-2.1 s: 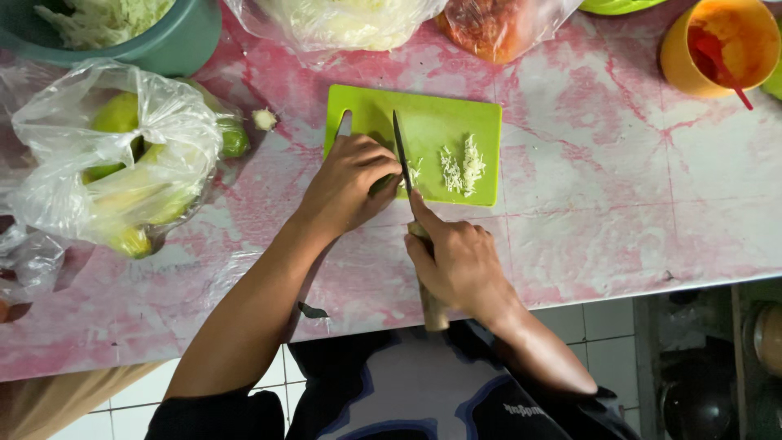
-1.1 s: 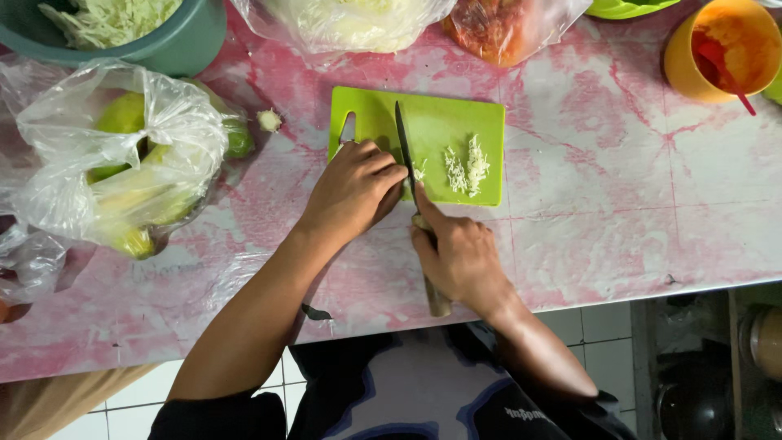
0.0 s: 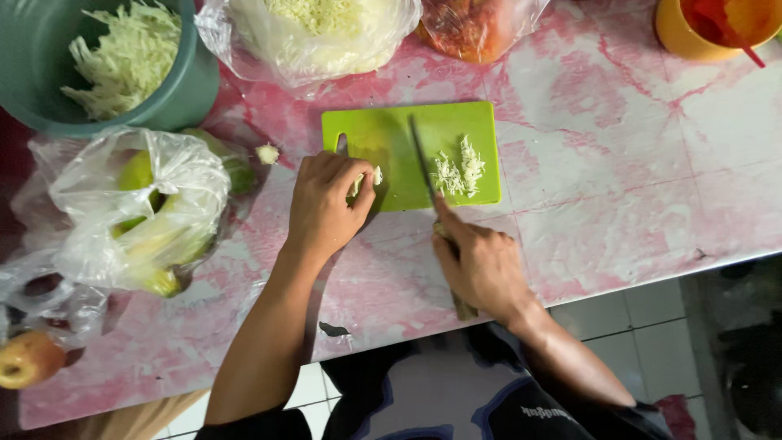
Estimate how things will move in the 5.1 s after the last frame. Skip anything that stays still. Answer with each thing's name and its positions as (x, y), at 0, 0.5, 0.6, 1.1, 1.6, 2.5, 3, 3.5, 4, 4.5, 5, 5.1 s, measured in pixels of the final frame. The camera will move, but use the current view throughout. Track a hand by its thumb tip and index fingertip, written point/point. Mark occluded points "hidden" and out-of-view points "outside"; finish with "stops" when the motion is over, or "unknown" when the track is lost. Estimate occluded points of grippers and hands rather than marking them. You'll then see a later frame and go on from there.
kitchen knife with wooden handle: (441, 218) (411, 232) (426, 227) (467, 215) (429, 223) (420, 233) (421, 229) (417, 224) (418, 225) (412, 225) (416, 229) (413, 232)
small pale vegetable chunk: (367, 178) (366, 175) (372, 178) (382, 182) hidden hidden hidden hidden hidden hidden hidden hidden
left hand: (370, 176)/(366, 173) (364, 182)/(361, 174) (367, 185)/(365, 177) (396, 189)/(395, 176) (402, 202)/(403, 194) (394, 200)/(400, 196) (396, 202)/(401, 194) (398, 201)/(400, 194) (395, 198)/(402, 191) stops
right hand: (438, 241)/(440, 193) (414, 253)/(411, 210) (428, 252)/(426, 208) (458, 246)/(471, 195) (427, 253)/(429, 198) (415, 258)/(419, 205) (421, 256)/(422, 204) (416, 253)/(417, 198) (417, 253)/(419, 201) (409, 254)/(411, 201) (415, 254)/(417, 201) (408, 256)/(412, 202)

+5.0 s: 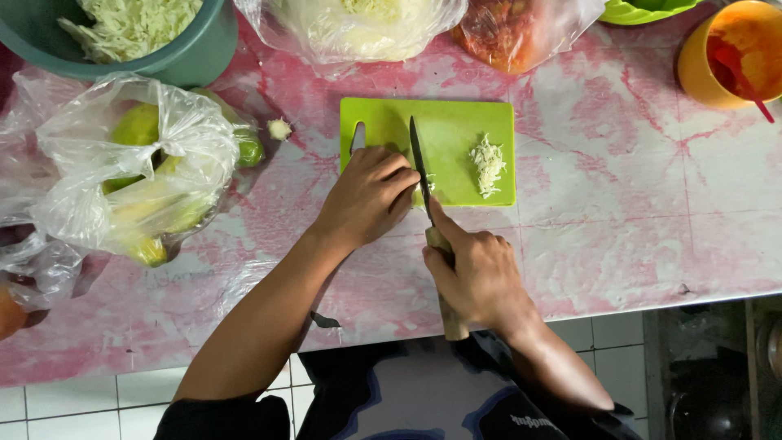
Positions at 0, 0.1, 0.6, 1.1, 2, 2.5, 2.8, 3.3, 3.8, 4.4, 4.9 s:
kitchen knife with wooden handle: (433, 227) (429, 230) (427, 220) (426, 221) (469, 208) (426, 227) (469, 216) (479, 228) (518, 242) (441, 264) (482, 238)
small pale vegetable chunk: hidden hidden hidden hidden (369, 175) (359, 173) (344, 173) (344, 173) (344, 173) (348, 193) (351, 175)
left hand: (410, 197)/(417, 181) (409, 195)/(417, 182) (410, 195)/(415, 185) (408, 196)/(413, 186) (392, 197)/(392, 146) (373, 200)/(364, 142) (372, 196)/(384, 142) (433, 205)/(444, 175) (410, 178)/(429, 162) (363, 180)/(363, 169) (419, 241)/(432, 236)
right hand: (429, 253)/(435, 199) (421, 254)/(430, 200) (424, 250)/(432, 195) (421, 253)/(427, 200) (462, 239)/(472, 187) (426, 257)/(432, 201) (462, 247)/(476, 196) (485, 253)/(500, 211) (511, 272)/(533, 238) (439, 288)/(446, 250) (475, 266)/(485, 230)

